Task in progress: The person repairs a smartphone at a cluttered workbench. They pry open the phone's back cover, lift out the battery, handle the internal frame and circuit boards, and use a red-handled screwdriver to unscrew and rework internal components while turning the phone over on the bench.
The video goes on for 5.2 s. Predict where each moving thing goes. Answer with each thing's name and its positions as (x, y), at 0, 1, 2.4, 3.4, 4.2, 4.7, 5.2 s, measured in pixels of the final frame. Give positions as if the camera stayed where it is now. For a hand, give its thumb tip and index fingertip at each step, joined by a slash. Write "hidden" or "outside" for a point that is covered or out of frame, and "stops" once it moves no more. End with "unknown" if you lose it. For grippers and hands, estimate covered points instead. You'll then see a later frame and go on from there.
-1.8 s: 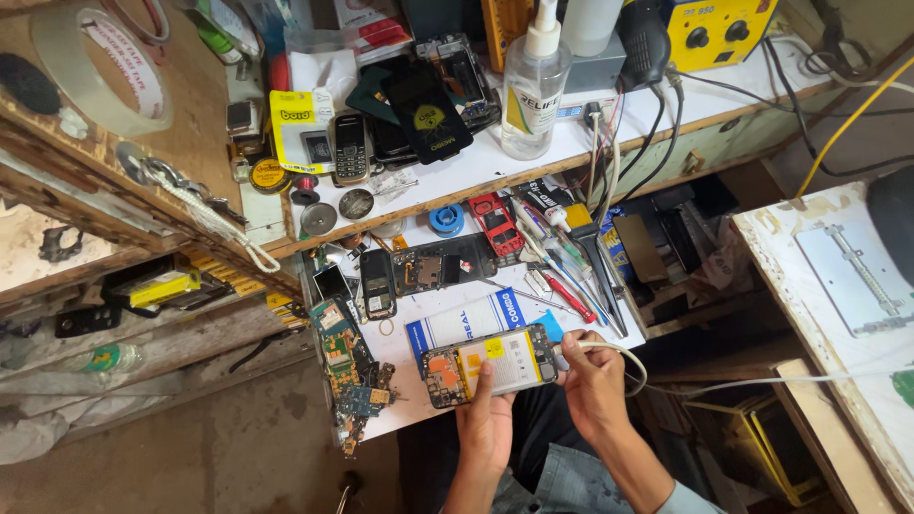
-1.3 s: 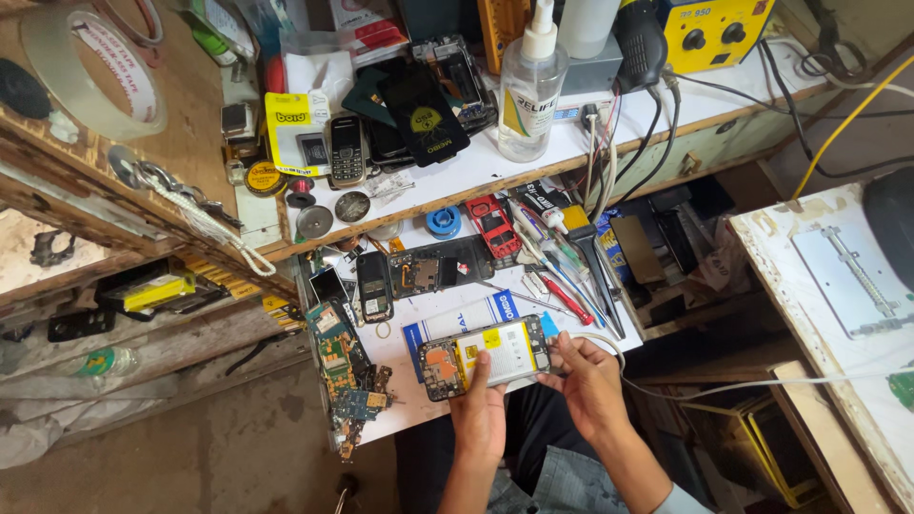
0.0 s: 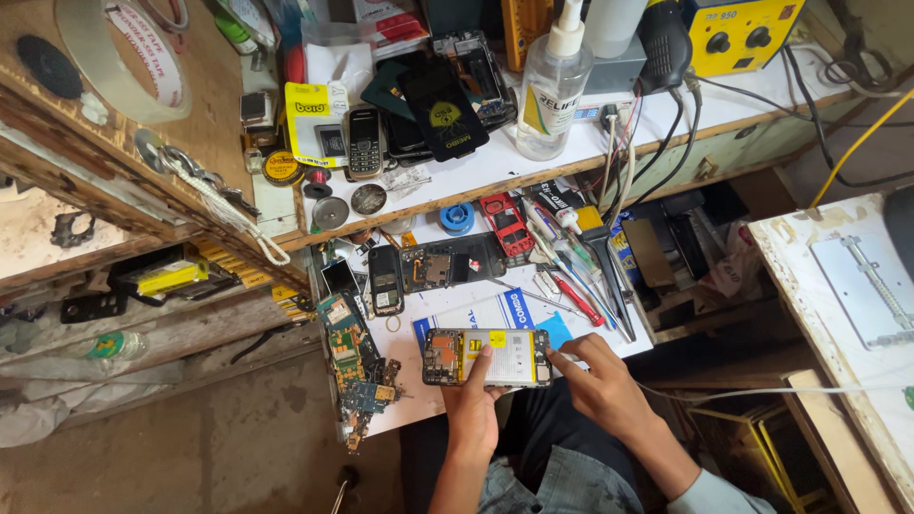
opened smartphone with yellow-edged battery: (487, 357) (518, 328) (485, 332) stops
left hand: (486, 353)/(469, 334) (520, 348)/(503, 317) (497, 346)/(486, 322) (500, 354)/(490, 323) (489, 346)/(487, 319) (487, 343)/(489, 320) (499, 351)/(489, 317)
right hand: (575, 378)/(550, 351) (569, 357)/(570, 366) (561, 359)/(559, 351) stops

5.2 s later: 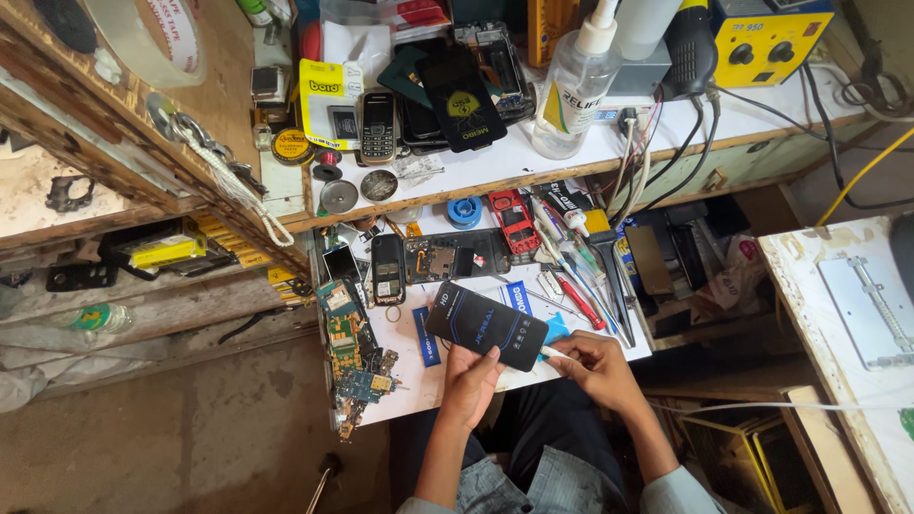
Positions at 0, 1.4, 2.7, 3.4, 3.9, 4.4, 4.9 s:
opened smartphone with yellow-edged battery: (486, 327) (485, 327) (485, 326) (486, 327) (486, 327) (487, 328) (513, 327)
left hand: (498, 352)/(489, 317) (497, 355)/(488, 316) (492, 345)/(488, 316) (484, 341)/(484, 317) (476, 335)/(484, 317) (476, 337)/(480, 317) (508, 341)/(513, 326)
right hand: (552, 359)/(550, 354) (551, 361)/(549, 357) (551, 360)/(548, 355) (552, 360)/(549, 355) (553, 360)/(550, 354) (551, 358)/(547, 324) (550, 351)/(544, 345)

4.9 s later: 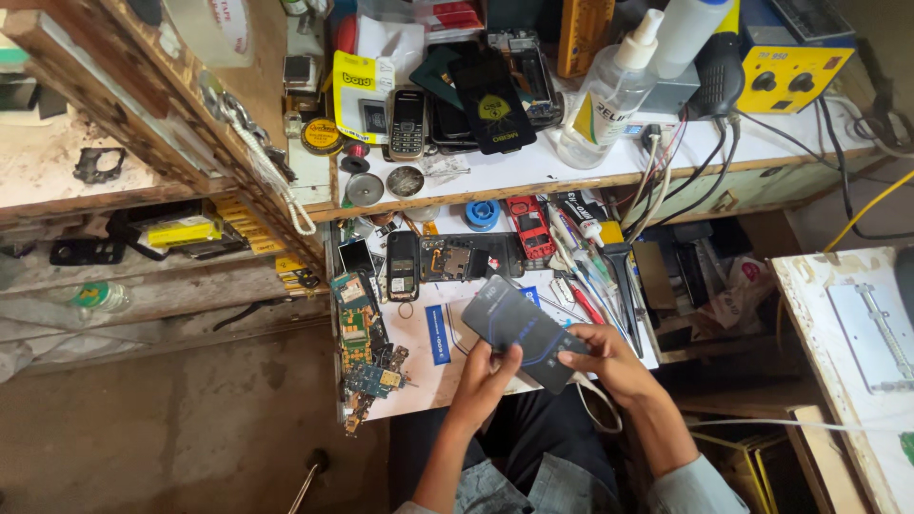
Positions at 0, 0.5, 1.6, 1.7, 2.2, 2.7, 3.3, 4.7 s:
opened smartphone with yellow-edged battery: (524, 333) (570, 311) (540, 312) (528, 320) (503, 345) (512, 338) (513, 341) (517, 350)
blue and white screen package: (450, 331) (515, 341) (508, 343) (506, 346) (425, 318) stops
left hand: (520, 345)/(525, 331) (521, 368)/(523, 345) (516, 375)/(514, 351) (516, 375)/(517, 352) (500, 376)/(500, 370) (497, 376)/(487, 374) (495, 360)/(465, 377) (508, 383)/(491, 318)
right hand: (559, 358)/(553, 352) (597, 345)/(595, 334) (579, 344)/(583, 329) (579, 354)/(569, 336) (556, 367)/(540, 348) (565, 369)/(544, 346) (547, 383)/(541, 352) (590, 384)/(602, 410)

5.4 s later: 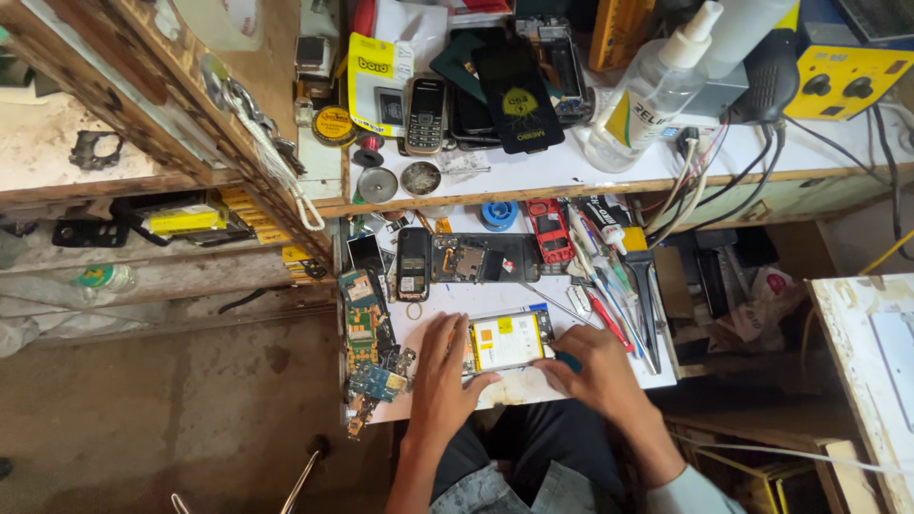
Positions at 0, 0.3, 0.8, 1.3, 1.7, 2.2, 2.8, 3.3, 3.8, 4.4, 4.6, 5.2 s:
black motherboard cover plate: (478, 263) (478, 263) (473, 258) (484, 256) (493, 295) (480, 348) (473, 346) (476, 344) (488, 344) stops
red-handled screwdriver: (608, 321) (608, 321) (608, 321) (608, 321) (608, 321) (608, 321) (608, 321) (608, 321) (608, 321) (599, 298) stops
left hand: (497, 377)/(462, 318) (496, 378)/(460, 313) (489, 379)/(463, 314) (500, 379)/(473, 314) (485, 372)/(443, 312) (473, 376)/(450, 327) (472, 372)/(461, 333) (470, 361)/(461, 335) (459, 372)/(477, 339) (473, 371)/(477, 339) (481, 363)/(477, 338) (480, 362)/(478, 337)
right hand: (542, 369)/(554, 350) (510, 283)/(511, 251) (473, 274)/(486, 237) (488, 246)/(493, 231) (513, 289)/(511, 286) (494, 376)/(487, 363) (489, 378)/(485, 340) (489, 372)/(484, 347) (520, 335)/(516, 322) (594, 309)/(604, 300) (612, 300)/(623, 297) (611, 314)/(604, 287)

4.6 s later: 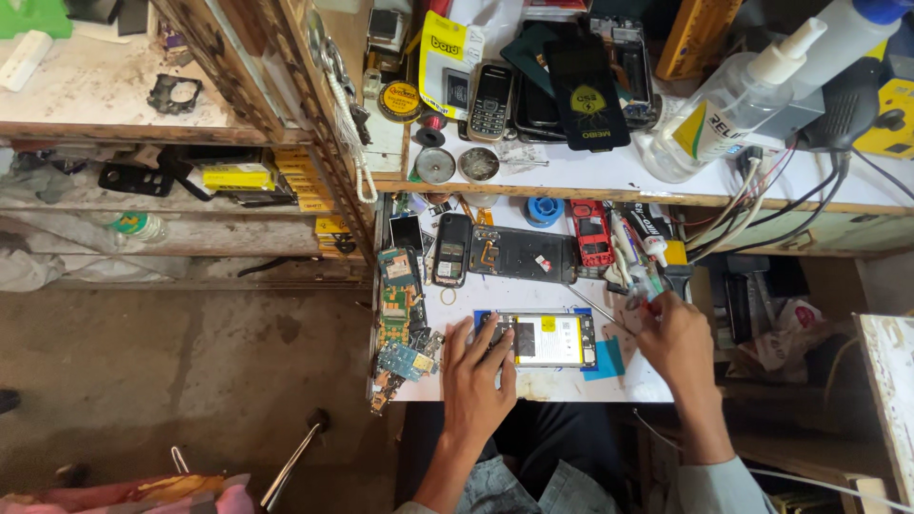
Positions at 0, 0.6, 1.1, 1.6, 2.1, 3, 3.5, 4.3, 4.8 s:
red-handled screwdriver: (643, 304) (642, 307) (636, 309) (665, 328) (647, 255) (582, 231) (588, 237) (561, 313) (557, 320)
right hand: (644, 312)/(655, 310) (643, 326)/(639, 298) (655, 354)/(616, 309) (655, 300)/(646, 291) (629, 255)/(619, 249) (563, 221)/(609, 202) (573, 230)/(619, 212) (548, 321)/(584, 286) (546, 327)/(581, 296)

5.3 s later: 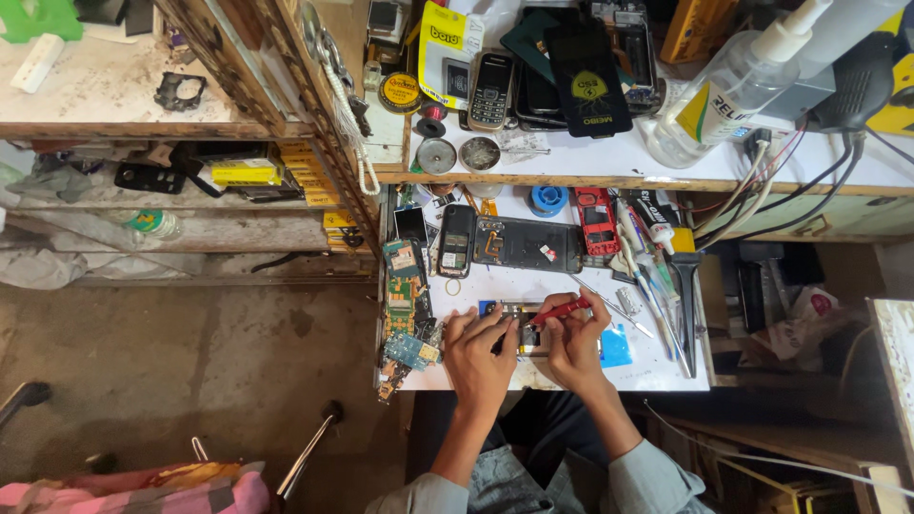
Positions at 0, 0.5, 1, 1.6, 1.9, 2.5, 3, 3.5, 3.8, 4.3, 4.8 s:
red-handled screwdriver: (558, 311) (568, 307) (578, 301) (578, 301) (576, 301) (578, 300) (563, 303) (559, 306) stops
right hand: (548, 318)/(582, 286) (555, 314)/(593, 282) (563, 307)/(605, 276) (563, 308)/(603, 276) (562, 308)/(602, 277) (563, 306)/(604, 275) (550, 313)/(587, 280) (545, 315)/(582, 282) stops

